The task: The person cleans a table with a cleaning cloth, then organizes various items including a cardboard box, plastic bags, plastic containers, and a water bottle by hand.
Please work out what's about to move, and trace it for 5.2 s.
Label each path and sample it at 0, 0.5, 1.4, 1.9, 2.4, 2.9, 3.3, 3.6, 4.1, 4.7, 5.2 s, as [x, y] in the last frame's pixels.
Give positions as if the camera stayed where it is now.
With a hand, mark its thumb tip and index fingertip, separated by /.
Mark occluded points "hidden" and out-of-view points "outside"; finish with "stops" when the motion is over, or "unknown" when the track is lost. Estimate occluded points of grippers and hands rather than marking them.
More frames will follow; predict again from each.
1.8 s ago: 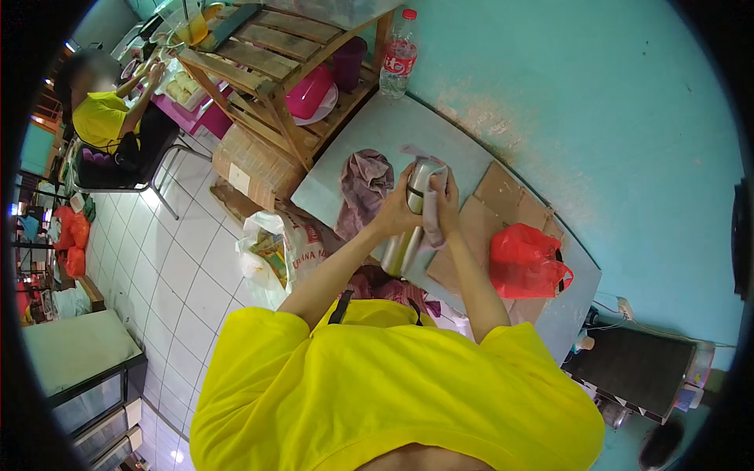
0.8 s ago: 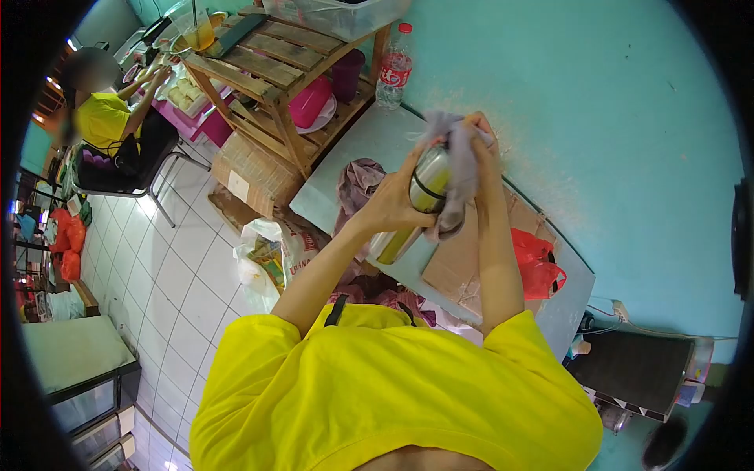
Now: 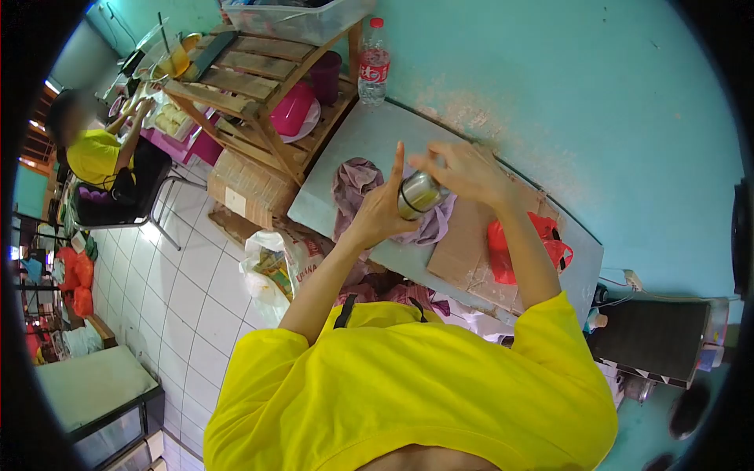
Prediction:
stainless steel thermos: [415, 198] [435, 206] [479, 149] [472, 132] [475, 130] [475, 130] [475, 130] [475, 130] [475, 131] [406, 81] [402, 81]
light lilac cloth: [431, 224] [431, 224] [431, 224] [431, 224] [431, 224] [431, 224] [431, 224] [431, 224] [422, 151] [355, 226] [272, 229]
darker mauve cloth: [353, 191] [353, 191] [353, 191] [365, 200] [406, 114] [400, 111] [334, 209] [369, 183] [461, 164] [392, 117] [363, 184]
left hand: [415, 221]/[393, 144] [437, 230]/[425, 158] [422, 168]/[419, 145] [368, 173]/[362, 162] [398, 52]/[375, 26] [394, 29]/[385, 21] [391, 32]/[383, 24] [389, 29]/[379, 18] [413, 178]/[418, 154] [345, 224]/[342, 225] [259, 233]/[263, 235]
right hand: [426, 172]/[441, 166] [435, 198]/[447, 185] [484, 135]/[492, 117] [484, 127]/[484, 101] [419, 126]/[419, 109] [393, 124]/[396, 108] [329, 233]/[329, 230] [390, 204]/[383, 197] [463, 146]/[480, 144] [394, 104]/[411, 101] [348, 218]/[346, 211]

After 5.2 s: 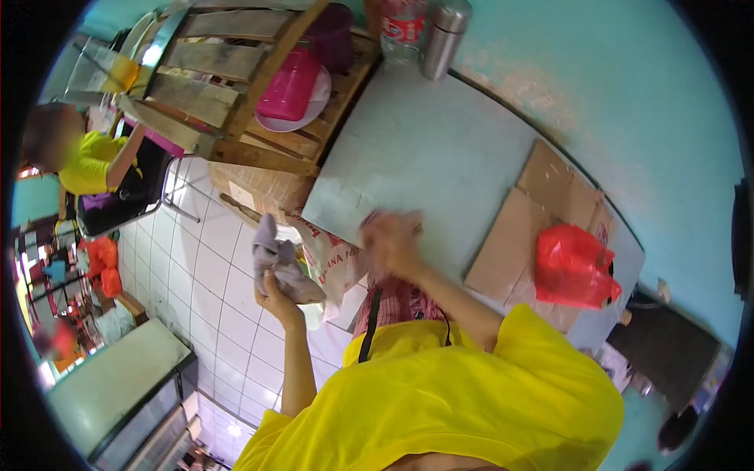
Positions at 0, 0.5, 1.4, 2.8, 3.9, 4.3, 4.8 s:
light lilac cloth: [280, 261] [404, 195] [494, 230] stops
darker mauve cloth: [391, 230] [427, 249] [622, 362] stops
red plastic bag: [575, 267] [575, 267] [585, 294] [528, 256] [554, 269] [559, 265] [518, 231]
checkered zipper pouch: hidden hidden [577, 280] [537, 277] [544, 262] stops
orange and white packet: hidden hidden hidden hidden [603, 294] [554, 256] [539, 247]
left hand: [266, 271]/[271, 265] [383, 194]/[364, 173] [593, 272]/[587, 264] [502, 260]/[518, 247] [539, 237]/[534, 223] [543, 222]/[538, 213] [496, 176]/[490, 169]
right hand: [373, 242]/[370, 234] [395, 246]/[396, 229] [588, 308]/[595, 298] [560, 330]/[558, 329] [556, 268]/[563, 260] [543, 257]/[558, 245] [539, 237]/[542, 236]

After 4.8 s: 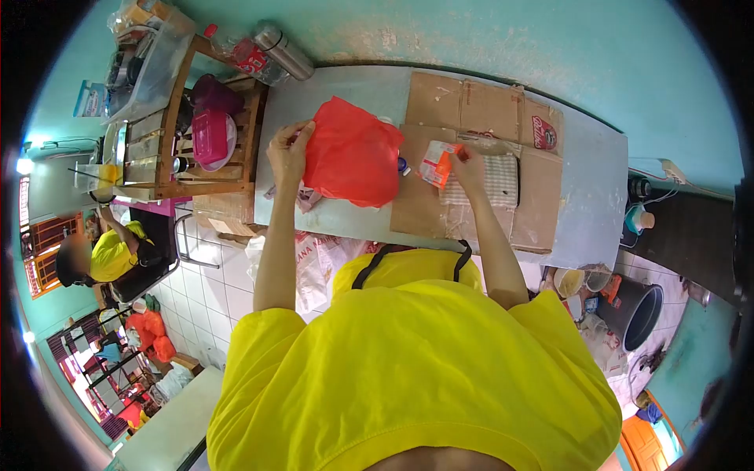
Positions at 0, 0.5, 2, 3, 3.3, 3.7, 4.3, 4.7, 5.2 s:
red plastic bag: [352, 154] [325, 150] [312, 183] [288, 166] [290, 186] [264, 198] [295, 142] [270, 147] [295, 165]
red and green tube: hidden hidden [328, 121] [328, 121] [331, 132] [357, 136] [386, 129] [362, 121] [362, 121]
white tissue: hidden hidden [363, 170] [403, 162] stops
left hand: [308, 125]/[307, 123] [291, 122]/[289, 124] [262, 180]/[264, 182] [253, 148]/[257, 145] [259, 178]/[264, 176] [222, 197]/[228, 191] [249, 162]/[249, 160] [213, 148]/[219, 136] [245, 170]/[246, 164]
right hand: [447, 156]/[453, 155] [418, 162]/[427, 157] [367, 165]/[366, 136] [369, 172]/[372, 163] [349, 150]/[341, 136] [377, 127]/[370, 122] [403, 126]/[403, 119] [390, 127]/[394, 120] [336, 164]/[322, 152]

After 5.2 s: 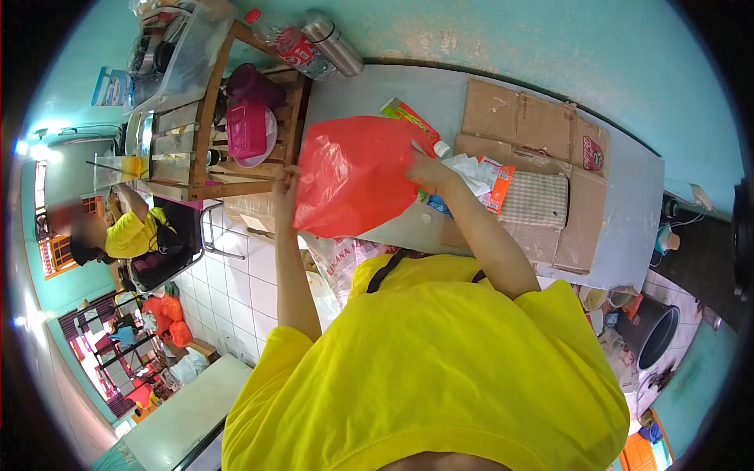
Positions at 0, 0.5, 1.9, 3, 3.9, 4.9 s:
red plastic bag: [356, 174] [378, 205] [621, 41] [393, 99] stops
checkered zipper pouch: [534, 199] [534, 199] [534, 199] [552, 211] [519, 217] [513, 215]
left hand: [292, 173]/[292, 166] [355, 210]/[358, 190] [517, 97]/[523, 79] [429, 219]/[417, 207] [505, 209]/[501, 205] [517, 208]/[500, 192]
right hand: [395, 174]/[381, 160] [397, 228]/[382, 199] [613, 75]/[617, 65] [558, 228]/[565, 222] [548, 196]/[544, 196] [529, 197]/[528, 197]

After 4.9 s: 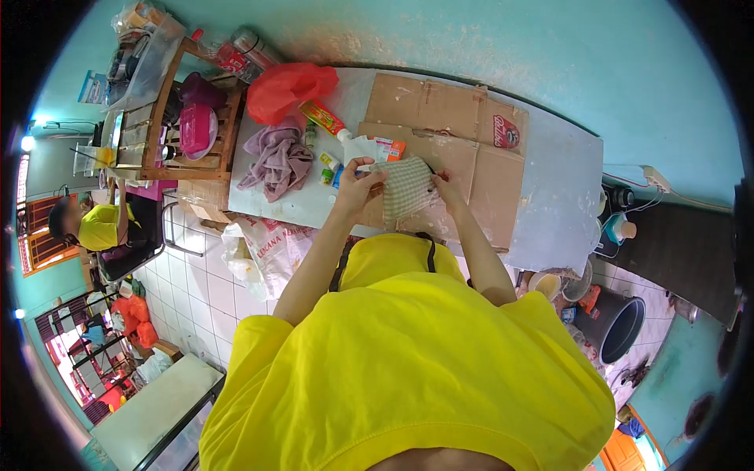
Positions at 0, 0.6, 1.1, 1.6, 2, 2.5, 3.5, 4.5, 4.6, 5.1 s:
checkered zipper pouch: [404, 188] [388, 190] [380, 192] [392, 197] [415, 183] [390, 191] [235, 209] [280, 199] [271, 188] [244, 189]
white tissue: [362, 151] [368, 150] [426, 161] [431, 167] [426, 189] hidden hidden hidden hidden hidden
small green-lidded jar: [326, 177] [326, 177] [326, 177] [326, 177] [326, 177] [326, 177] [329, 175] hidden hidden [251, 188]
left hand: [384, 172]/[372, 161] [357, 175]/[356, 151] [413, 164]/[415, 151] [417, 176]/[422, 168] [423, 168]/[425, 159] [379, 214]/[379, 204] [247, 220]/[243, 214] [272, 200]/[274, 193] [269, 198]/[270, 192] [243, 202]/[241, 196]
right hand: [431, 175]/[431, 176] [422, 175]/[427, 174] [423, 160]/[424, 154] [433, 180]/[436, 173] [418, 189]/[417, 184] [408, 216]/[401, 206] [324, 182]/[322, 167] [283, 201]/[286, 190] [275, 206]/[279, 195] [351, 161]/[352, 151]

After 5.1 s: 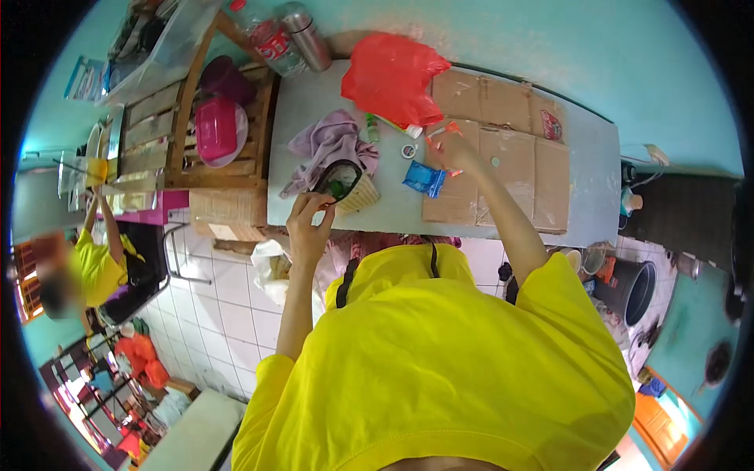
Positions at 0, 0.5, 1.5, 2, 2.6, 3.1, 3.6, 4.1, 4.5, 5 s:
checkered zipper pouch: [348, 187] [345, 179] [350, 185] [352, 184] [354, 185] [395, 173] [409, 170] [438, 161] [504, 151] [459, 113]
blue packet: [424, 179] [424, 179] [407, 146] [356, 181] [351, 185] [396, 172] [407, 170] hidden hidden hidden
left hand: [331, 207]/[330, 199] [337, 201]/[337, 193] [343, 208]/[343, 199] [361, 208]/[363, 200] [345, 205]/[345, 200] [381, 195]/[384, 188] [397, 192]/[400, 185] [428, 172]/[432, 163] [429, 110]/[416, 106] [366, 94]/[368, 79]
right hand: [434, 156]/[432, 146] [393, 151]/[395, 134] [414, 153]/[416, 145] [368, 183]/[358, 174] [410, 200]/[412, 194] [434, 155]/[439, 132] [489, 158]/[491, 157] [437, 177]/[431, 157] [524, 154]/[522, 144] [509, 110]/[501, 102]

